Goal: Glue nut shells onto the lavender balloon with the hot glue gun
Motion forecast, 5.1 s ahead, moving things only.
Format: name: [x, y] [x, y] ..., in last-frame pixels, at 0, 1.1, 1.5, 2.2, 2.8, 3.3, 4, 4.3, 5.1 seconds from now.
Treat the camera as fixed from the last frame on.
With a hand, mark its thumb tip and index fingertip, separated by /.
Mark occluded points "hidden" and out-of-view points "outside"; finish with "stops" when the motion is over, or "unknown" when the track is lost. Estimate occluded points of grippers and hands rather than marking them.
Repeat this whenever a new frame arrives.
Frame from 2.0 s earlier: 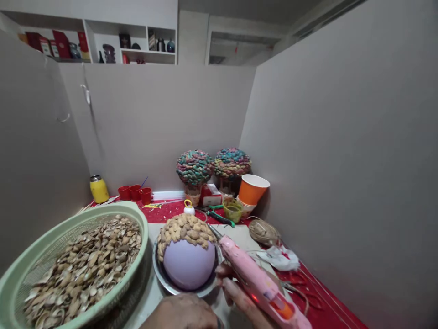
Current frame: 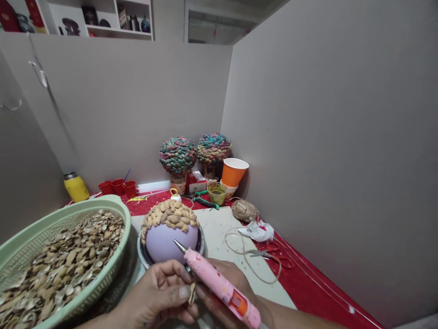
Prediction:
pink hot glue gun: hidden [223, 244] [216, 265] [210, 272] [208, 273] [210, 272] [210, 272] [210, 270] [209, 269]
nut shell: [192, 293] [168, 247] [165, 244] stops
left hand: [192, 292]/[188, 285] [169, 248]/[164, 243] [165, 242]/[162, 239] [163, 239]/[161, 235] [164, 240]/[162, 234] [164, 241]/[162, 234] [165, 243]/[162, 235] [164, 243]/[161, 233] [163, 241]/[160, 232]

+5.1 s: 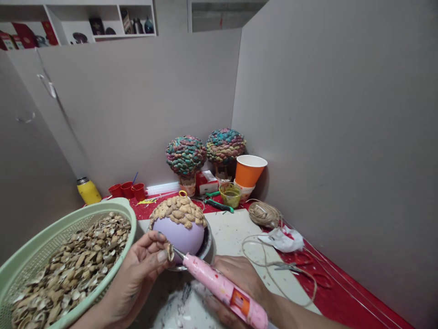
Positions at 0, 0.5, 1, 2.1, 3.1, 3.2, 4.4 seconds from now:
pink hot glue gun: [222, 289] [220, 288] [221, 290] [222, 292] [220, 294] [220, 294] [245, 228]
nut shell: [170, 252] [168, 250] [167, 248] [171, 253] [169, 247] [169, 248] [149, 252]
left hand: [168, 252]/[166, 242] [166, 250]/[163, 239] [165, 247]/[162, 238] [170, 253]/[165, 243] [167, 247]/[162, 238] [167, 247]/[162, 239] [146, 250]/[141, 234]
right hand: [213, 292]/[223, 302] [199, 290]/[215, 298] [205, 290]/[223, 301] [207, 294]/[221, 305] [206, 293]/[222, 303] [204, 297]/[220, 304] [227, 231]/[237, 241]

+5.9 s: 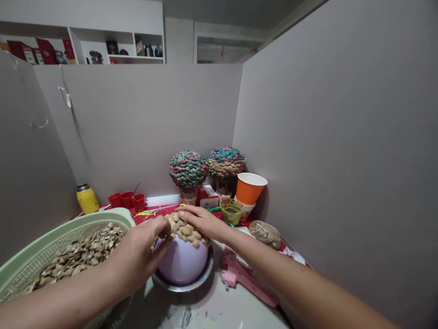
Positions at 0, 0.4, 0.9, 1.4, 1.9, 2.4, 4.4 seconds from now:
left hand: [167, 242]/[172, 243] [168, 246]/[176, 250] [169, 250]/[181, 249] [173, 253]/[180, 253] [171, 252]/[182, 251] [165, 245]/[176, 236] [221, 288]/[203, 245]
right hand: [179, 213]/[173, 214] [179, 214]/[173, 215] [179, 215]/[174, 214] [179, 216]/[174, 215] [179, 217]/[174, 214] [180, 216]/[174, 214] [254, 202]/[228, 214]

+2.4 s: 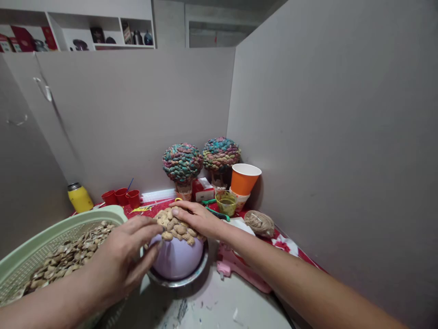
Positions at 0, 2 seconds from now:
left hand: [156, 243]/[167, 233] [211, 283]/[195, 239]
right hand: [172, 211]/[167, 209] [245, 194]/[220, 207]

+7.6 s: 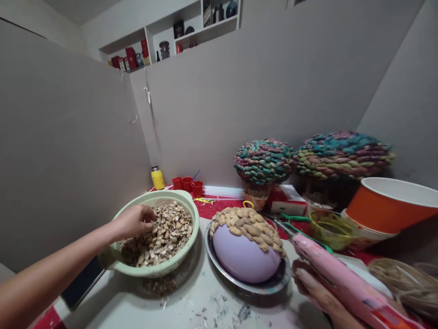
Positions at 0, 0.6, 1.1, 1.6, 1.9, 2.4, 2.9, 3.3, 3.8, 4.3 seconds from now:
pink hot glue gun: [346, 283] [334, 279] [333, 281] [344, 291] [347, 289] [350, 286] [347, 294] [347, 293] [321, 296] [319, 312]
nut shell: hidden [155, 221] [160, 220] [166, 218] [215, 264] [273, 299] [256, 266] [229, 233] [236, 243] [236, 245]
left hand: [154, 227]/[156, 225] [155, 219]/[157, 216] [155, 225]/[154, 221] [168, 219]/[169, 213] [216, 266]/[217, 252] [275, 303]/[267, 286] [257, 262]/[254, 254] [227, 232]/[224, 222] [233, 241]/[230, 233] [237, 247]/[230, 233]
right hand: [296, 266]/[300, 237] [296, 275]/[289, 239] [298, 279]/[291, 244] [303, 272]/[282, 246] unknown

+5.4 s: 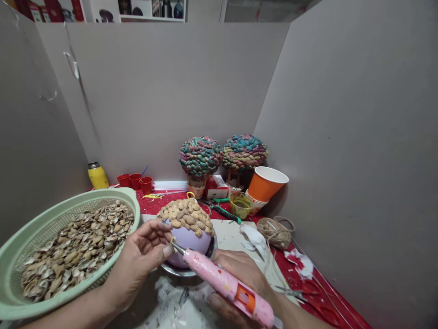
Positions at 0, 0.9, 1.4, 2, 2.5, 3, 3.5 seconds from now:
nut shell: [171, 245] [171, 244] [172, 241] [170, 238] [168, 236] [167, 234] [173, 241]
left hand: [171, 245]/[168, 230] [171, 247]/[166, 229] [168, 244]/[164, 226] [166, 240]/[161, 222] [164, 239]/[157, 220] [163, 236]/[157, 218] [172, 244]/[164, 224]

